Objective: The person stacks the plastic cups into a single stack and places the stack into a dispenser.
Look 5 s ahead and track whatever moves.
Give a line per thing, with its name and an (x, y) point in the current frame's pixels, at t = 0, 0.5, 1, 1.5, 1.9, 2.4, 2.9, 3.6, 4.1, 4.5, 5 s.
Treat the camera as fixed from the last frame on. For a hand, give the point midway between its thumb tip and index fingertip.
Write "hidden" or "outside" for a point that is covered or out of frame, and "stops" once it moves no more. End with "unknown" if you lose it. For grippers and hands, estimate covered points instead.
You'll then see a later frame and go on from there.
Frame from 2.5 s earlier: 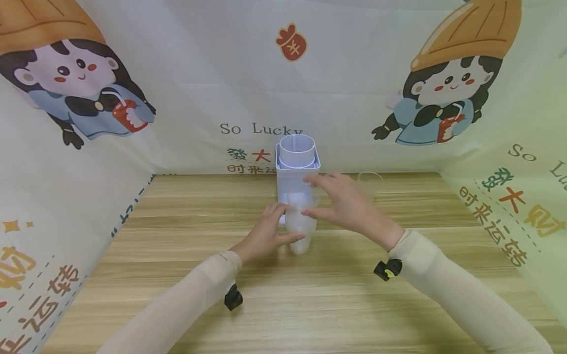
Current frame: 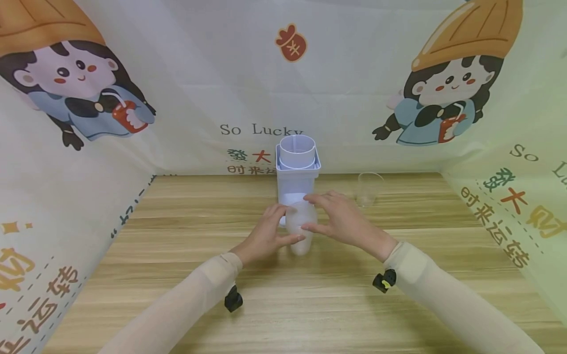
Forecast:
clear plastic cup: (369, 189) (369, 189) (369, 189) (368, 188) (367, 189) (360, 192) (349, 197) (336, 207) (332, 210) (331, 208) (331, 199)
right hand: (296, 209) (312, 196) (348, 177) (358, 177) (357, 178) (350, 179) (340, 185) (326, 193) (322, 197) (321, 196) (324, 184)

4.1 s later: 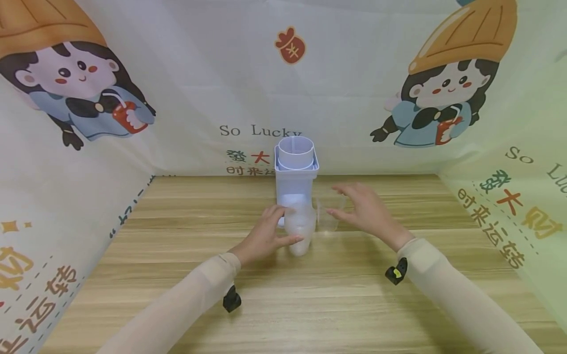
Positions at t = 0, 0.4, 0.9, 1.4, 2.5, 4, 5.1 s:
clear plastic cup: (330, 210) (329, 209) (330, 199) (332, 189) (304, 193) (299, 215) hidden
right hand: (321, 198) (320, 196) (322, 185) (323, 174) (300, 183) (292, 210) (296, 209)

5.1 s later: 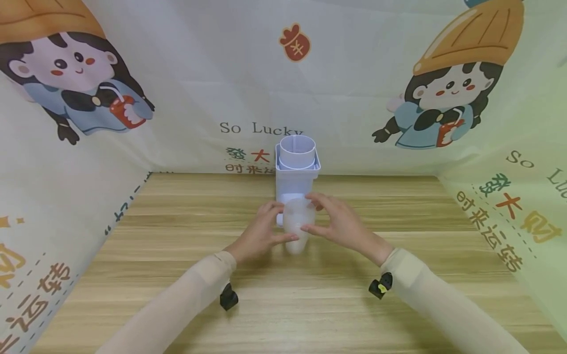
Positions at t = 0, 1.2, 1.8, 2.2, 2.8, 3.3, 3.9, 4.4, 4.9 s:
stack of clear plastic cups: (298, 224) (301, 139) (302, 114) (300, 116) (299, 126) (298, 137) (298, 144) (298, 148) (298, 150)
left hand: (288, 221) (287, 144) (286, 115) (284, 115) (285, 126) (284, 136) (284, 144) stops
right hand: (296, 209) (304, 127) (303, 98) (300, 100) (297, 111) (296, 122) (295, 132) (295, 137) (297, 138)

